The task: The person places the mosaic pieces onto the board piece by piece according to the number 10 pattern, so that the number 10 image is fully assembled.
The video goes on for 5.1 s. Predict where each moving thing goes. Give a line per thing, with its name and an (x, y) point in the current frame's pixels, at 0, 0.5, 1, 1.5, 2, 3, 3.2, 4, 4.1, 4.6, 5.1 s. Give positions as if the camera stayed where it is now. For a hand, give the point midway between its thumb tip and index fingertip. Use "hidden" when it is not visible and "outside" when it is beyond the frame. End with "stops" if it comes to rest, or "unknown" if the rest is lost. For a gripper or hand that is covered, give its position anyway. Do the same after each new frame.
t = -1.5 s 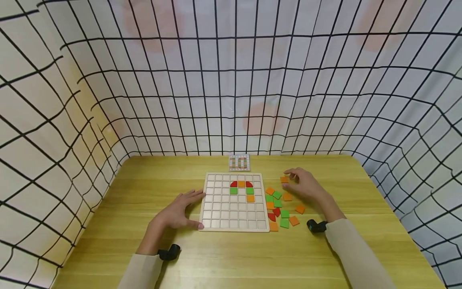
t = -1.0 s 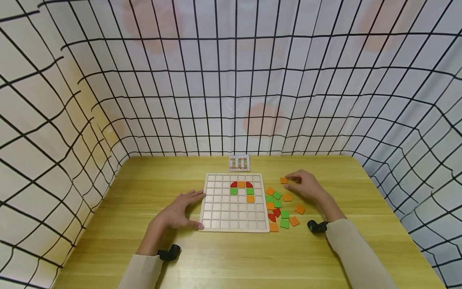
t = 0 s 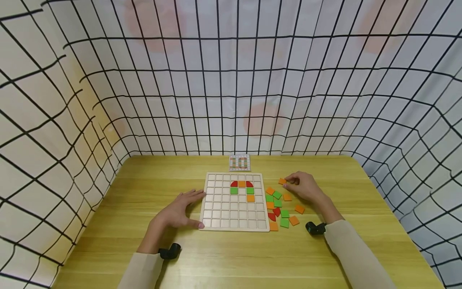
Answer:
orange square tile: (282, 181) (278, 182) (261, 185) (241, 193) (234, 196) stops
right hand: (288, 183) (283, 183) (265, 187) (245, 194) (239, 198) (247, 195) (254, 194) (281, 197) (282, 197) stops

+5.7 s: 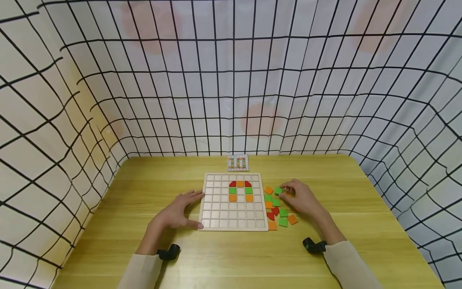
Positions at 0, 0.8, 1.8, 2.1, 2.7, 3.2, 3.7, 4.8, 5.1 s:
green square tile: (279, 191) (261, 199) (250, 206) stops
green square tile: (268, 198) hidden hidden hidden (268, 197) (276, 195) (277, 193) (269, 194) (261, 195)
right hand: (282, 192) (265, 201) (254, 206) (261, 201) (274, 197) (281, 193) (278, 193) (271, 195) (264, 196)

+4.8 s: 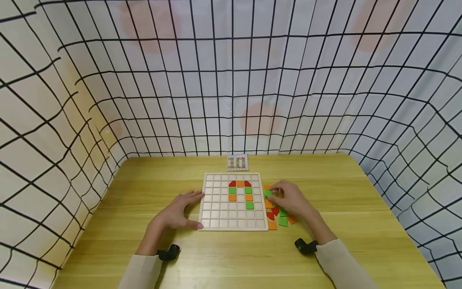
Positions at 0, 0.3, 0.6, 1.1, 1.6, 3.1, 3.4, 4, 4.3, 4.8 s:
green square tile: (269, 193) (260, 194) (250, 197) (234, 203) stops
right hand: (271, 195) (263, 196) (253, 198) (238, 204) (236, 205) (259, 200) (275, 201) (288, 202) (295, 202) (300, 208)

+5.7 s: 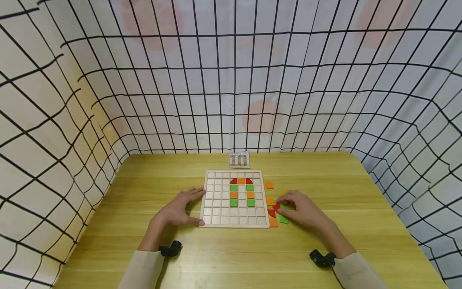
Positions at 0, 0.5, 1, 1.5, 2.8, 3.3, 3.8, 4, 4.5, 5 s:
red quarter-circle tile: (276, 207) (277, 207) (278, 207) (279, 208) (260, 207) (252, 210) stops
right hand: (279, 207) (279, 208) (279, 209) (279, 210) (262, 208) (254, 212) (255, 210) (260, 205) (285, 195) (293, 193)

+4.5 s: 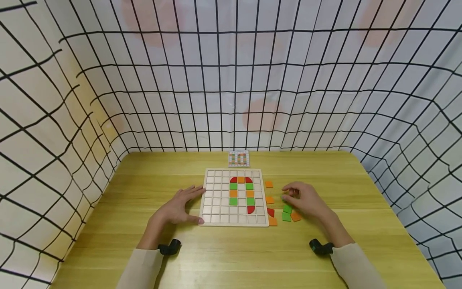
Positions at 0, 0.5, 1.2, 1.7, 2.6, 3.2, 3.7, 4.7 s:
orange square tile: hidden (290, 193) (290, 193) (284, 193) (254, 201) (243, 209) stops
right hand: (285, 194) (293, 193) (295, 194) (288, 195) (259, 202) (248, 210) (247, 211) (267, 205)

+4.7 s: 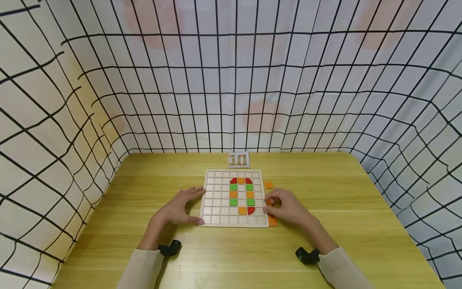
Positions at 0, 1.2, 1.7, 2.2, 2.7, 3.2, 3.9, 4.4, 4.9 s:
red quarter-circle tile: (271, 215) (273, 209) (269, 203) (254, 202) (236, 208) stops
right hand: (267, 205) (275, 212) (272, 204) (258, 204) (240, 211) (237, 212) (238, 209) (259, 193) (272, 186)

